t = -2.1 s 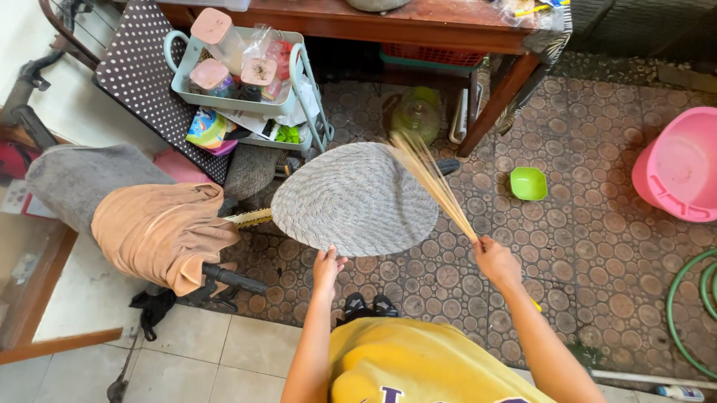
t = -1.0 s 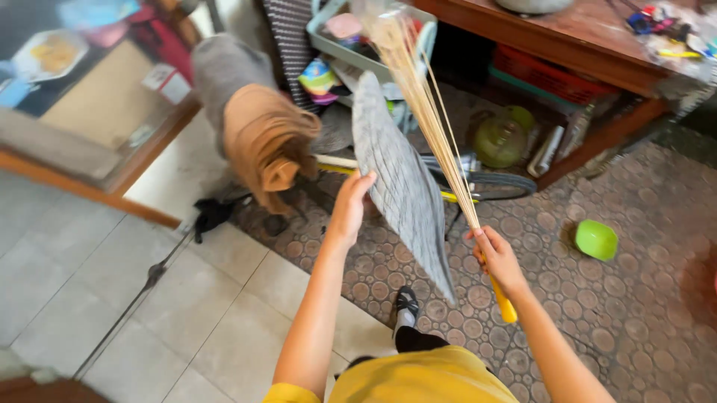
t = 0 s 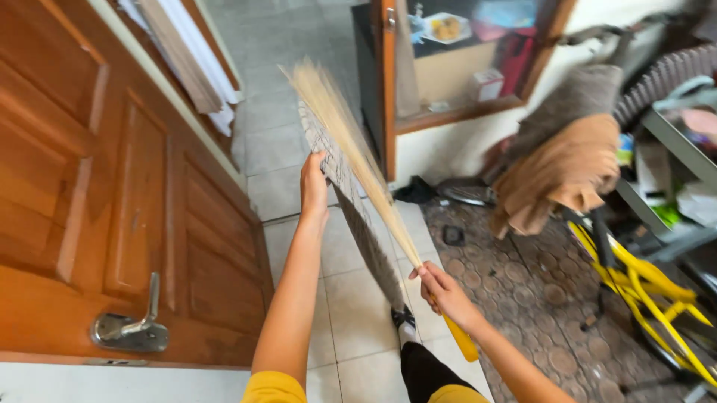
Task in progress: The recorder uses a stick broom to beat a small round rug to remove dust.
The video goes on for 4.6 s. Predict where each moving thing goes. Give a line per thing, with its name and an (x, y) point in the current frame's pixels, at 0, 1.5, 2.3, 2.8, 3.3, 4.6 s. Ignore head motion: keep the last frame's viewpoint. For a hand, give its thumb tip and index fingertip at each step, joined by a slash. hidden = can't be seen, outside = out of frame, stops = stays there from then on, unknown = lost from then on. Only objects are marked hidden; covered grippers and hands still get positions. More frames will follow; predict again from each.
small round gray woven rug: (354, 210) (263, 48) (287, 13) (304, 10) outside outside
stick broom with yellow handle: (383, 207) (292, 95) (339, 85) (347, 43) outside outside
left hand: (320, 153)/(334, 152) (249, 10)/(259, 13) outside outside outside outside
right hand: (426, 268)/(414, 276) (295, 108)/(293, 121) (343, 95)/(339, 104) (347, 59)/(344, 71) (315, 14)/(311, 25) outside

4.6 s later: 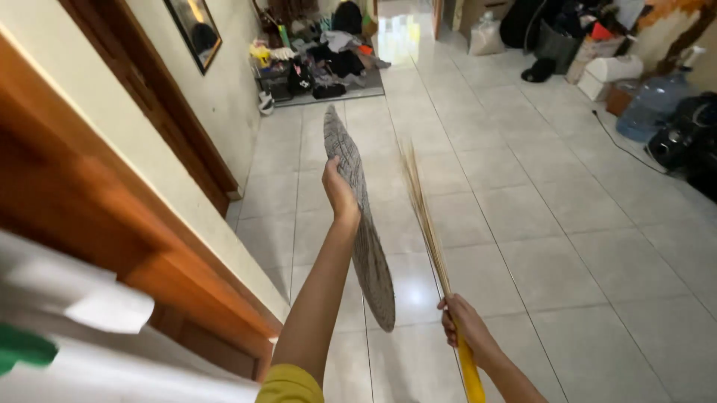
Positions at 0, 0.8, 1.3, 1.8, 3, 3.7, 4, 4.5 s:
small round gray woven rug: (365, 219) (369, 100) (420, 44) (510, 19) outside outside outside outside
stick broom with yellow handle: (441, 274) (412, 101) (440, 34) (509, 47) (667, 155) (648, 198) (655, 202) (639, 208)
left hand: (331, 155)/(340, 149) (351, 46)/(357, 47) outside outside outside outside outside unknown
right hand: (449, 295)/(441, 312) (416, 120)/(411, 129) (437, 58)/(429, 67) (501, 64)/(492, 72) (634, 160)/(618, 159) (615, 197)/(598, 195) (610, 202)/(594, 200) (640, 204)/(626, 211)

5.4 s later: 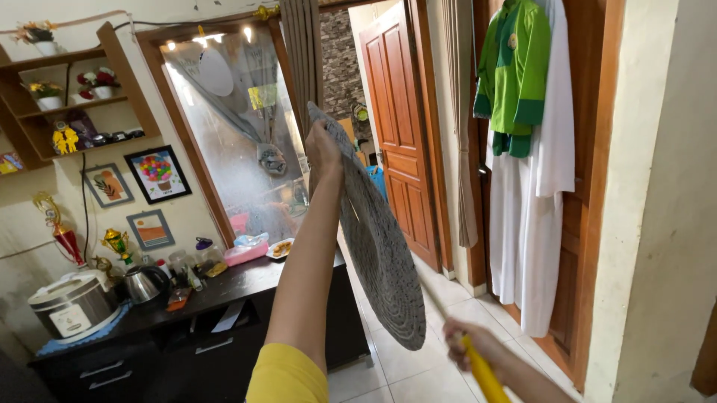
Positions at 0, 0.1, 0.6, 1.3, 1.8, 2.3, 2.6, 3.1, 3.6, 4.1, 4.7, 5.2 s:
small round gray woven rug: (372, 229) (372, 231) (372, 234) (376, 237) (371, 239) (368, 245) (379, 247) (376, 254) (388, 261) (387, 252) (392, 272) (396, 283)
stick broom with yellow handle: (432, 297) (450, 283) (428, 313) (423, 301) (414, 286) (446, 275) (427, 322) (441, 286) (448, 275) (437, 280) (432, 325) (451, 304)
left hand: (318, 120)/(329, 125) (319, 120)/(329, 124) (322, 125)/(335, 136) (325, 130)/(335, 134) (327, 132)/(337, 137) (326, 137)/(333, 139) (331, 142)/(336, 145) (341, 152)/(349, 154) (347, 168)/(354, 174) (358, 188)/(366, 195) (374, 232)/(378, 237) (374, 259)/(379, 266)
right hand: (444, 328)/(450, 342) (456, 303)/(459, 320) (440, 325)/(444, 349) (435, 315)/(435, 337) (435, 309)/(434, 333) (457, 304)/(456, 324) (437, 336)/(437, 357) (454, 307)/(449, 325) (460, 300)/(459, 319) (446, 294)/(448, 309) (442, 341)/(444, 354) (465, 319)/(467, 331)

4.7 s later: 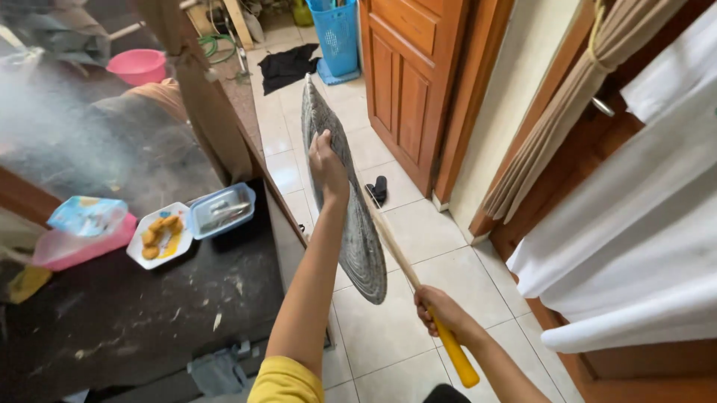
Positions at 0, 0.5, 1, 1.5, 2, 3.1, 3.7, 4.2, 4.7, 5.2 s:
small round gray woven rug: (351, 196) (357, 210) (403, 266) (335, 299) (255, 185) (168, 149) (141, 142) (117, 134) (95, 133) (74, 137)
stick broom with yellow handle: (404, 265) (432, 236) (455, 260) (380, 289) (290, 193) (200, 148) (157, 136) (136, 132) (111, 130) (106, 126)
left hand: (321, 132)/(328, 137) (322, 174)/(330, 183) (371, 246)/(380, 254) (319, 298)/(323, 299) (243, 187)/(243, 186) (159, 152)/(158, 151) (129, 143)/(127, 143) (109, 136)/(106, 138) (83, 134)/(81, 135) (57, 138)/(57, 137)
right hand: (417, 288)/(418, 304) (449, 259)/(450, 276) (479, 268)/(487, 281) (400, 294)/(405, 304) (310, 193)/(316, 197) (217, 147)/(223, 149) (182, 133)/(188, 137) (161, 127)/(168, 129) (140, 125)/(146, 129) (128, 130)/(132, 133)

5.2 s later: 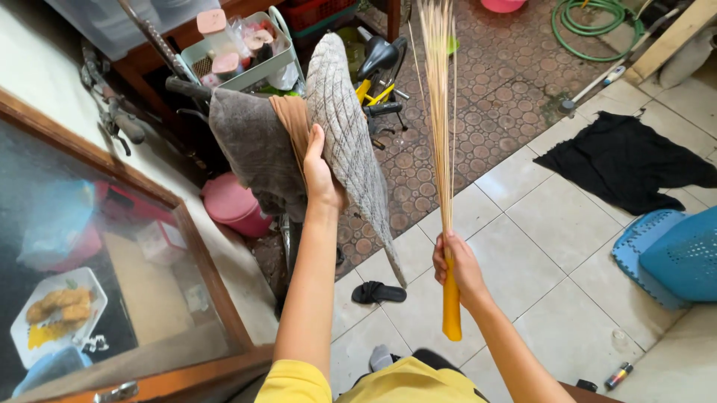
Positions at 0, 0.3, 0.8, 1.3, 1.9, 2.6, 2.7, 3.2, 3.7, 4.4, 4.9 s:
small round gray woven rug: (351, 148) (364, 90) (369, 19) outside outside (396, 17) (399, 20) (425, 14) outside outside outside
stick broom with yellow handle: (444, 168) (407, 134) (453, 70) (436, 96) (430, 90) (425, 62) (434, 97) (465, 46) (525, 113) (580, 78) outside
left hand: (318, 126)/(334, 114) (332, 66)/(349, 56) outside outside outside outside outside outside outside outside outside
right hand: (449, 232)/(440, 248) (426, 206)/(420, 225) (458, 127)/(449, 144) (448, 140)/(445, 155) (444, 129)/(439, 148) (441, 114)/(435, 133) (447, 128)/(443, 147) (476, 114)/(468, 130) (524, 144)/(515, 158) (579, 105)/(569, 119) (529, 25)/(523, 42)

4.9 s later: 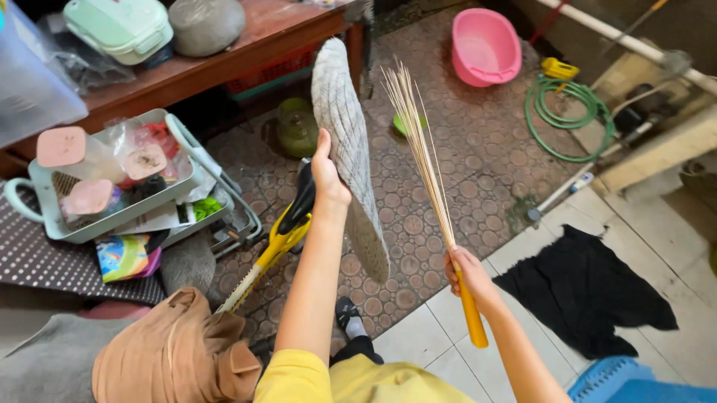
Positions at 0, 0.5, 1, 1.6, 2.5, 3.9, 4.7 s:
small round gray woven rug: (351, 159) (321, 196) (330, 204) (327, 210) (307, 190) (346, 169) (328, 208)
stick broom with yellow handle: (439, 207) (368, 157) (396, 161) (382, 195) (314, 178) (376, 150) (358, 211)
left hand: (323, 128)/(338, 118) (302, 238)/(298, 236) (299, 268)/(297, 264) (284, 268)/(285, 263) (273, 209)/(276, 211) (318, 174)/(313, 178) (348, 247)/(354, 246)
right hand: (454, 248)/(449, 265) (403, 196)/(404, 198) (424, 177)/(426, 172) (412, 206)/(416, 203) (359, 221)/(362, 211) (406, 184)/(403, 183) (395, 220)/(400, 217)

